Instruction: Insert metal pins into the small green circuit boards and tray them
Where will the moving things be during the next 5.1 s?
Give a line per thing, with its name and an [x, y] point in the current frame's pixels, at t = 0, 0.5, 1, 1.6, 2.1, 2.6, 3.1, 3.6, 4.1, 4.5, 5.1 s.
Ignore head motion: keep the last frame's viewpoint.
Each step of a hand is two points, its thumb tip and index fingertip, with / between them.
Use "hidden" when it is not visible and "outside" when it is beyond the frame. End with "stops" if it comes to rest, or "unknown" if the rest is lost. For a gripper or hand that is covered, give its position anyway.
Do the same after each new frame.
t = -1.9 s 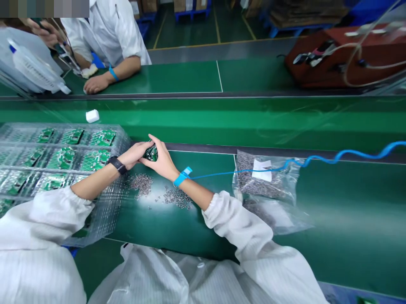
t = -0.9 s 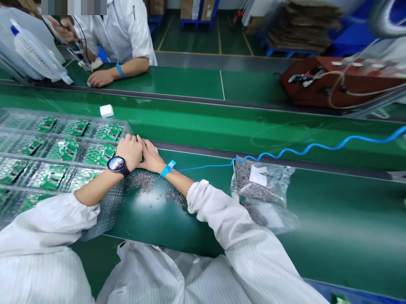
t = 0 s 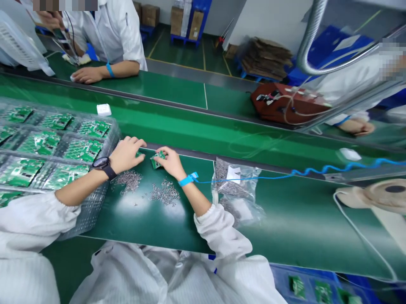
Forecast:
small green circuit board: [157, 160] [152, 155] [151, 147] [153, 154] [159, 159] [165, 166] [165, 167] [158, 161] [164, 167] [163, 166] [161, 165]
left hand: [146, 156]/[147, 147] [160, 164]/[160, 160] [158, 154]/[156, 149] [162, 158]/[158, 156] [168, 163]/[165, 160] [169, 171]/[172, 161] [168, 172]/[171, 165] [169, 165]/[167, 166] [174, 171]/[172, 172] [174, 168]/[169, 169] [172, 169]/[167, 168]
right hand: [154, 157]/[155, 150] [155, 151]/[152, 144] [141, 178]/[142, 178] [162, 172]/[162, 173] [171, 166]/[172, 164] [173, 163]/[174, 163] [171, 163]/[173, 165] [179, 171]/[178, 170] [174, 176]/[172, 179] [173, 179]/[170, 180] [179, 171]/[175, 171]

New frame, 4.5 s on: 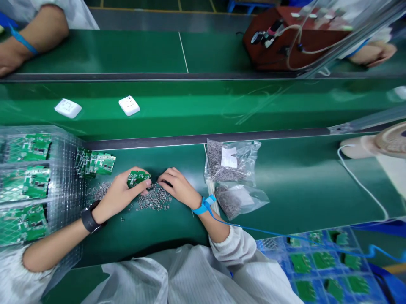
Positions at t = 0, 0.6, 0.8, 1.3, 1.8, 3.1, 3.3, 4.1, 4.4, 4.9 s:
small green circuit board: [138, 178] [137, 175] [140, 177] [144, 186] [145, 188] [150, 194] [145, 189] [176, 154] stops
left hand: [152, 179]/[149, 177] [151, 178]/[147, 175] [152, 179]/[149, 176] [149, 185]/[148, 181] [151, 186]/[146, 186] [153, 194]/[149, 193] [152, 188]/[148, 189] [118, 166]/[114, 154] [111, 167]/[112, 159] [116, 164]/[123, 154]
right hand: [158, 183]/[156, 184] [162, 176]/[158, 176] [159, 177]/[158, 175] [152, 186]/[155, 181] [152, 188]/[154, 184] [153, 193]/[157, 190] [154, 189]/[153, 184] [184, 155]/[183, 157] [163, 174]/[164, 175] [150, 187]/[154, 189]

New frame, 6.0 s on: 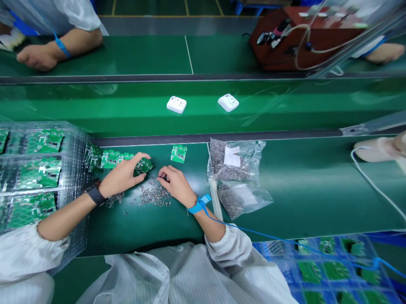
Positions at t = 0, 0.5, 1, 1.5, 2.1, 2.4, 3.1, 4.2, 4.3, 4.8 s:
small green circuit board: [143, 165] [141, 171] [143, 171] [142, 170] [145, 170] [145, 173] [147, 174] [145, 171] [142, 168] [126, 158]
left hand: [146, 173]/[150, 159] [152, 173]/[146, 170] [156, 175]/[154, 169] [156, 173]/[153, 170] [156, 175]/[154, 171] [156, 177]/[152, 174] [156, 176]/[154, 174] [159, 175]/[155, 175] [157, 171]/[154, 171] [140, 147]/[141, 147]
right hand: [158, 178]/[159, 178] [156, 177]/[156, 173] [153, 178]/[153, 177] [155, 176]/[155, 173] [154, 176]/[155, 174] [153, 178]/[153, 176] [157, 177]/[155, 177] [157, 176]/[156, 175] [157, 176]/[157, 172] [137, 185]/[134, 186]

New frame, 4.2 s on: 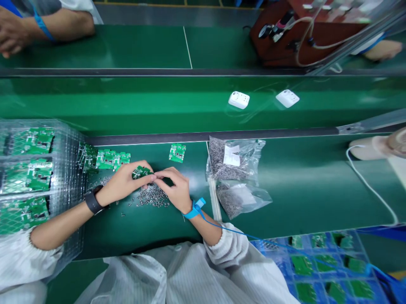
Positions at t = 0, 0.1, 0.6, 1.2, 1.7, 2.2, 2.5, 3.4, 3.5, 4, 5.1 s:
small green circuit board: [142, 172] [140, 169] [123, 158] [125, 161] [126, 162] [123, 158] [125, 160] [133, 163] [134, 164] [142, 168] [150, 170]
left hand: [157, 176]/[153, 176] [155, 173]/[152, 173] [137, 147]/[138, 147] [140, 152]/[140, 152] [141, 152]/[140, 155] [137, 151]/[137, 153] [140, 154]/[136, 154] [143, 162]/[142, 162] [144, 163]/[142, 161] [147, 170]/[150, 165] [149, 174]/[156, 165]
right hand: [155, 177]/[154, 176] [156, 177]/[155, 174] [135, 186]/[132, 187] [125, 183]/[124, 187] [128, 182]/[123, 186] [125, 182]/[121, 184] [131, 184]/[128, 183] [146, 171]/[146, 169] [146, 171]/[146, 169] [148, 170]/[156, 170] [154, 167]/[161, 169]

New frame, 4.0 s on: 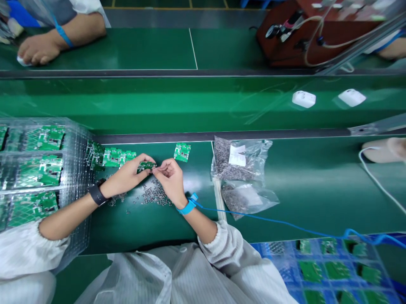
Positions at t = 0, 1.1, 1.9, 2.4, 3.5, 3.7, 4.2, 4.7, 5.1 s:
small green circuit board: [147, 166] [155, 168] [179, 159] [180, 153] stops
small green circuit board: hidden hidden hidden [132, 158] [143, 166] [143, 164] [140, 162] [143, 167] [146, 169]
left hand: [152, 168]/[155, 163] [154, 172]/[161, 163] [141, 162]/[139, 142] [132, 167]/[138, 148] [152, 175]/[153, 155] [152, 174]/[147, 155] [152, 167]/[149, 158] [155, 169]/[152, 163] [154, 170]/[150, 168]
right hand: [153, 168]/[161, 168] [159, 166]/[166, 167] [182, 151]/[184, 149] [156, 174]/[155, 175] [158, 163]/[156, 164] [157, 167]/[157, 164] [157, 167]/[157, 166] [157, 166]/[156, 168] [155, 167]/[154, 170]

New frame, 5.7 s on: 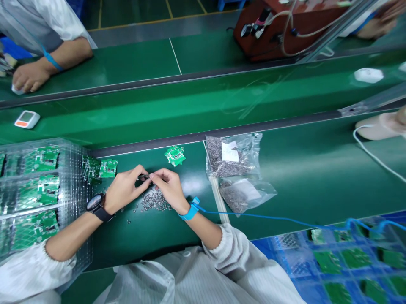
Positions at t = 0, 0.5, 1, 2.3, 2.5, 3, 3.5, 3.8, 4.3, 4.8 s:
small green circuit board: [143, 177] [145, 180] [145, 180] [129, 164] [131, 165] [142, 172] [146, 174] [152, 174] [165, 160] [165, 160]
left hand: [150, 178]/[146, 178] [150, 180]/[145, 181] [148, 179]/[146, 180] [139, 164]/[134, 161] [137, 166]/[136, 159] [145, 175]/[152, 164] [148, 177]/[154, 169] [147, 180]/[147, 163] [113, 179]/[121, 162] [141, 185]/[135, 171]
right hand: [149, 174]/[151, 178] [149, 175]/[151, 179] [150, 175]/[151, 179] [131, 189]/[129, 190] [142, 177]/[141, 177] [150, 172]/[156, 169] [150, 171]/[157, 173] [159, 167]/[158, 166] [157, 178]/[153, 178] [152, 182]/[149, 182]

